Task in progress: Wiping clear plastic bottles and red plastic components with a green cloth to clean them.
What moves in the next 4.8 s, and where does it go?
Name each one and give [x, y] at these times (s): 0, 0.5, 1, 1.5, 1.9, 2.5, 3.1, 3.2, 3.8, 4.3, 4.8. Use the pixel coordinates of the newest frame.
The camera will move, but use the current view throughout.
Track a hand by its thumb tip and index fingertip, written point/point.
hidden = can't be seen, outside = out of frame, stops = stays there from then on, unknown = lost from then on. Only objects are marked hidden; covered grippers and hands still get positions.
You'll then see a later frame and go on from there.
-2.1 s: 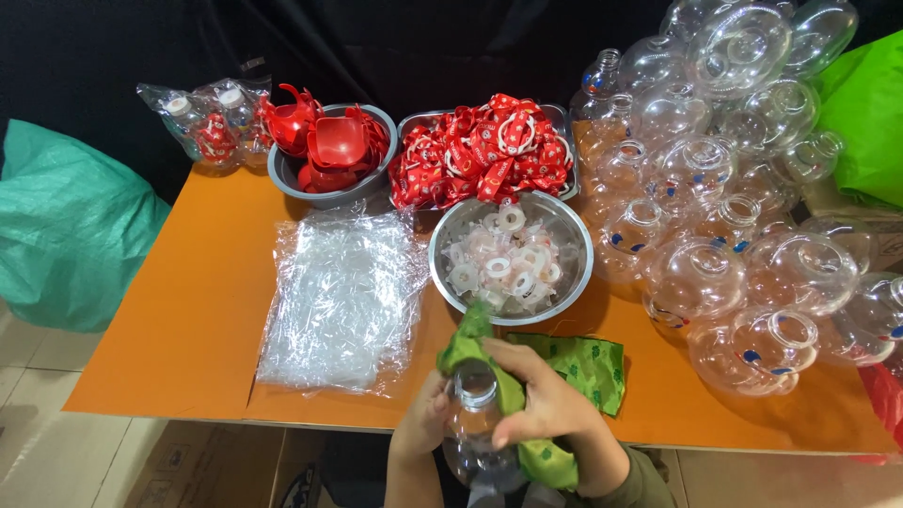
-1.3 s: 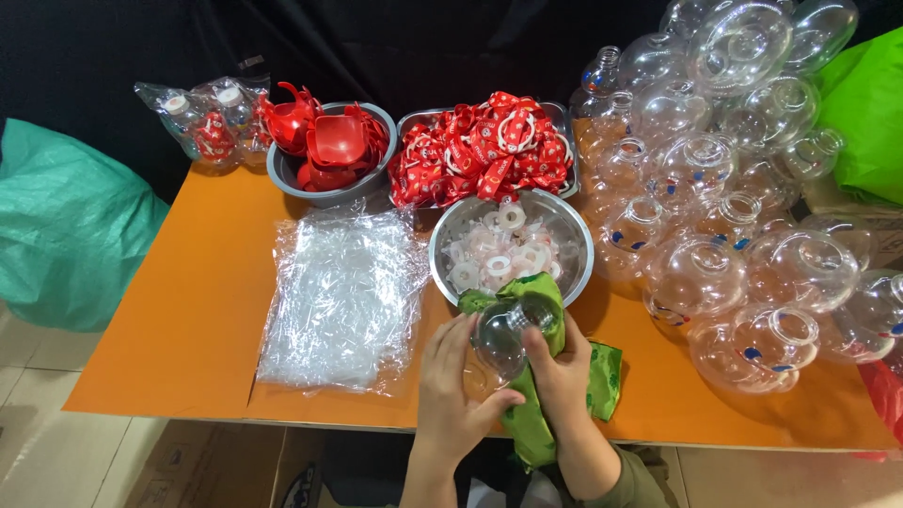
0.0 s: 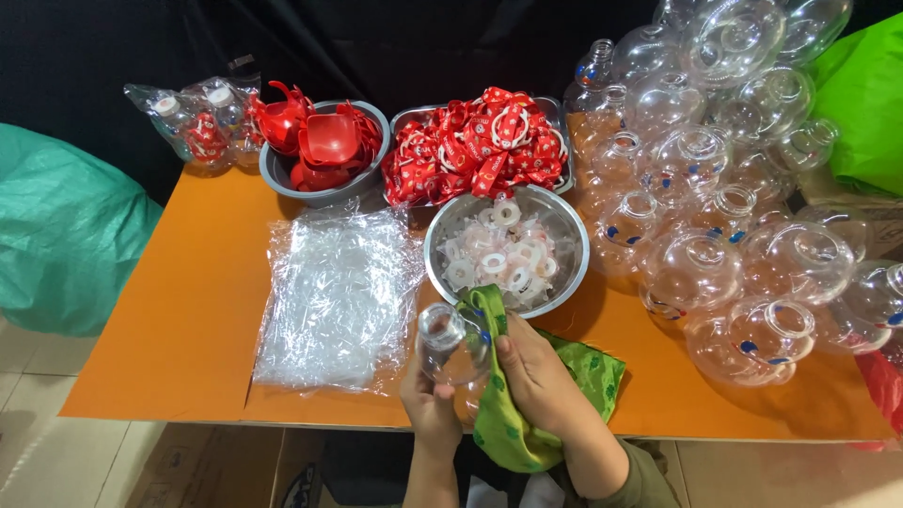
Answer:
clear plastic bottle with printed face: [454, 353] [420, 339] [424, 350] [403, 356] [401, 346] [414, 337] [413, 337] [408, 339] [424, 336] [420, 319] [420, 319]
green patterned cloth: [519, 395] [526, 374] [533, 381] [533, 384] [530, 388] [538, 361] [550, 355] [549, 351] [560, 356] [492, 340] [492, 340]
left hand: [446, 388]/[431, 320] [410, 364]/[408, 319] [377, 372]/[402, 329] [346, 386]/[394, 319] [364, 384]/[364, 332] [420, 358]/[376, 337] [422, 359]/[377, 340] [417, 359]/[371, 342] [441, 347]/[389, 330] [380, 361]/[367, 317] [333, 199]/[326, 192]
right hand: [500, 338]/[472, 299] [470, 378]/[458, 371] [473, 373]/[455, 349] [478, 381]/[472, 388] [523, 360]/[522, 335] [530, 394]/[525, 378] [493, 385]/[502, 366] [505, 369]/[520, 369] [509, 368]/[515, 349] [472, 331]/[476, 309] [375, 197]/[382, 194]

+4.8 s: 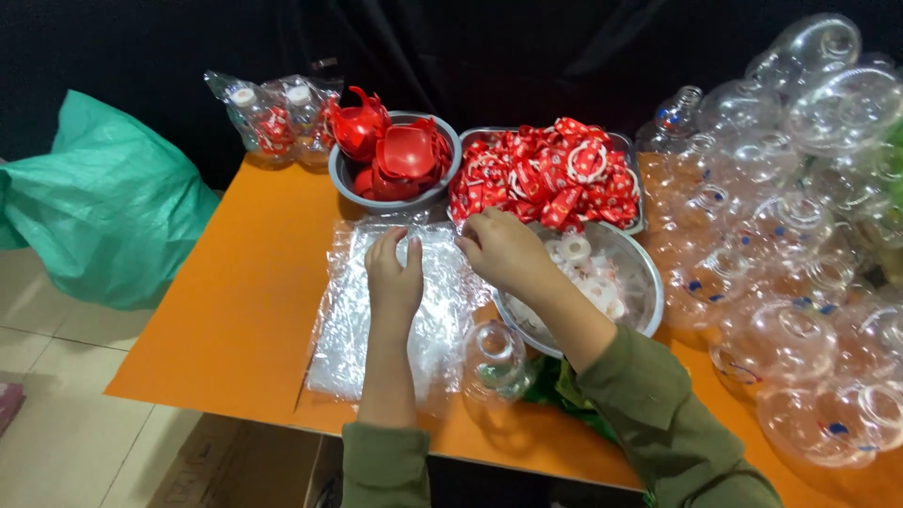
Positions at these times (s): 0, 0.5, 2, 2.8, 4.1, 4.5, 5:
green patterned cloth: [562, 387] [562, 387] [562, 387] [562, 387] [562, 387] [592, 399] [594, 397]
red curved plastic shell: [406, 152] [414, 164] [418, 175] [519, 377] [502, 451] [480, 447] [489, 450]
left hand: [416, 239]/[406, 230] [424, 227]/[402, 196] [420, 223]/[402, 208] [487, 408]/[478, 353] [540, 474]/[515, 399] [507, 466]/[494, 398] [520, 473]/[502, 401]
right hand: [461, 243]/[466, 239] [425, 221]/[411, 190] [437, 183]/[440, 175] [567, 422]/[587, 389] [601, 458]/[590, 408] [574, 414]/[601, 381] [586, 413]/[603, 386]

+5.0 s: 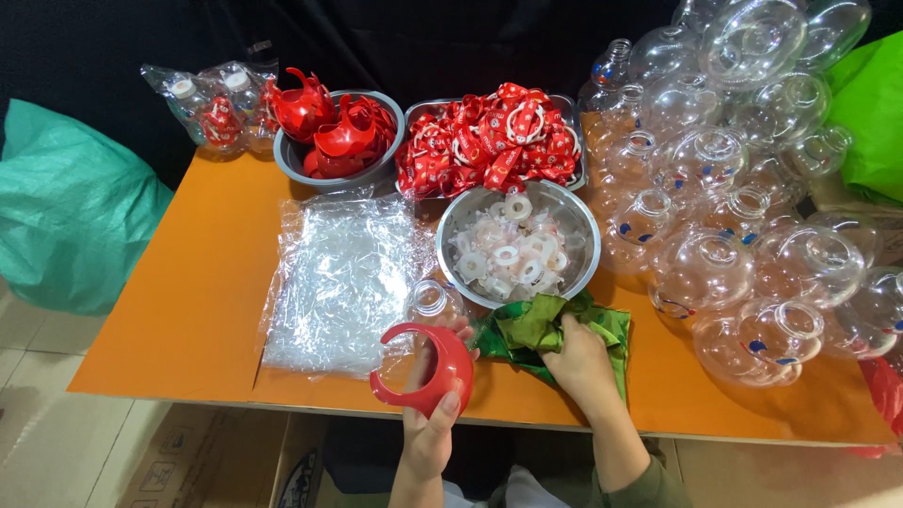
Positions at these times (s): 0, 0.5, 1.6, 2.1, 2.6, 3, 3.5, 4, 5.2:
green patterned cloth: [550, 334] [552, 347] [571, 351] [593, 358] [572, 350] [568, 351] [541, 372] [546, 368] [548, 367]
red curved plastic shell: [433, 370] [475, 381] [459, 364] [510, 372] [508, 379] [490, 369] [475, 358] [482, 364] [493, 408]
left hand: [462, 388]/[448, 327] [506, 414]/[500, 342] [460, 376]/[475, 322] [515, 393]/[533, 338] [524, 416]/[525, 339] [510, 398]/[512, 335] [451, 388]/[490, 314] [490, 394]/[525, 340] [531, 409]/[523, 414]
right hand: [546, 351]/[562, 325] [557, 377]/[565, 346] [588, 345]/[607, 334] [608, 355]/[631, 337] [550, 350]/[587, 329] [557, 348]/[582, 340] [509, 405]/[520, 381] [502, 398]/[503, 382] [506, 361]/[506, 353]

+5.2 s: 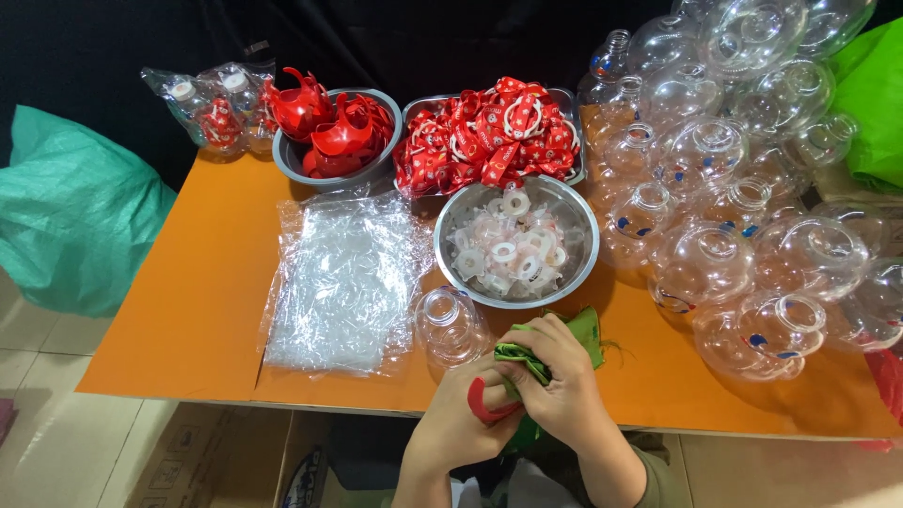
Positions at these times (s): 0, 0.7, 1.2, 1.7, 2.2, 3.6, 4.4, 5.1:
red curved plastic shell: [488, 401] [508, 382] [508, 378] [510, 390] [506, 396] [475, 346] [512, 325] [468, 335]
left hand: [527, 402]/[518, 407] [526, 395]/[541, 373] [521, 401]/[533, 350] [550, 431]/[489, 419] [540, 433]/[491, 422] [496, 391]/[483, 383] [511, 398]/[504, 410] [462, 380]/[472, 348]
right hand: [501, 354]/[501, 347] [529, 368]/[519, 348] [518, 364]/[511, 360] [532, 352]/[521, 353] [530, 343]/[524, 343] [513, 373]/[507, 356] [511, 373]/[493, 366] [490, 386]/[488, 385]

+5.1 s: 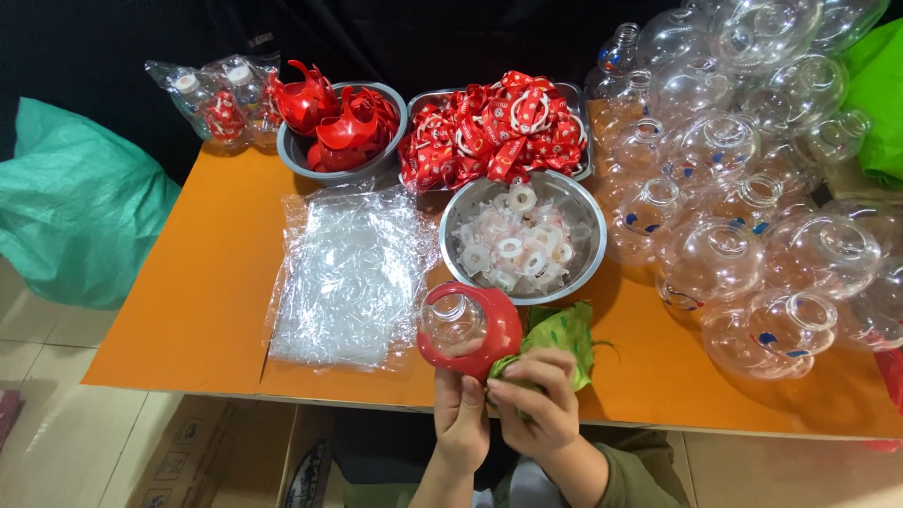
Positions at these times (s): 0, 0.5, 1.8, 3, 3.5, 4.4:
green patterned cloth: [550, 350] [552, 349] [531, 386] [557, 379] [544, 385] [566, 378]
red curved plastic shell: [477, 333] [485, 328] [492, 357] [501, 377] [485, 367] [492, 382]
left hand: [470, 378]/[480, 346] [471, 381]/[485, 343] [465, 387]/[506, 386] [454, 386]/[477, 383] [494, 402]/[437, 321] [456, 402]/[472, 324]
right hand: [499, 385]/[497, 383] [492, 377]/[489, 371] [549, 369]/[527, 324] [587, 348]/[555, 322] [569, 395]/[546, 370] [580, 380]/[579, 375]

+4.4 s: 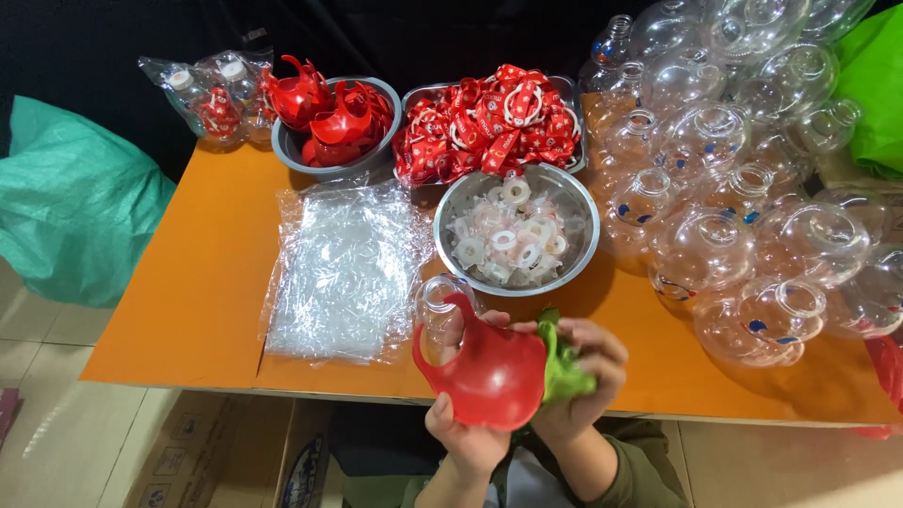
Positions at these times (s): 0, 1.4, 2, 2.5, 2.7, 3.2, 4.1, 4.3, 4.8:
green patterned cloth: [560, 367] [511, 364] [524, 319] [518, 351] [520, 358] [517, 355] [523, 359] [512, 368] [524, 357]
red curved plastic shell: [487, 371] [460, 356] [486, 362] [469, 367] [459, 363] [480, 360] [460, 356] [462, 349] [456, 356]
left hand: [451, 391]/[467, 314] [433, 364]/[448, 306] [449, 357]/[481, 310] [441, 358]/[470, 306] [427, 351]/[472, 306] [449, 349]/[497, 311] [433, 352]/[459, 304] [422, 359]/[454, 308] [429, 365]/[440, 309]
right hand: [574, 368]/[574, 363] [482, 385]/[449, 376] [530, 322]/[525, 311] [479, 368]/[463, 355] [464, 382]/[448, 380] [486, 367]/[473, 360] [463, 380]/[435, 368] [479, 405]/[444, 404] [486, 377]/[457, 365]

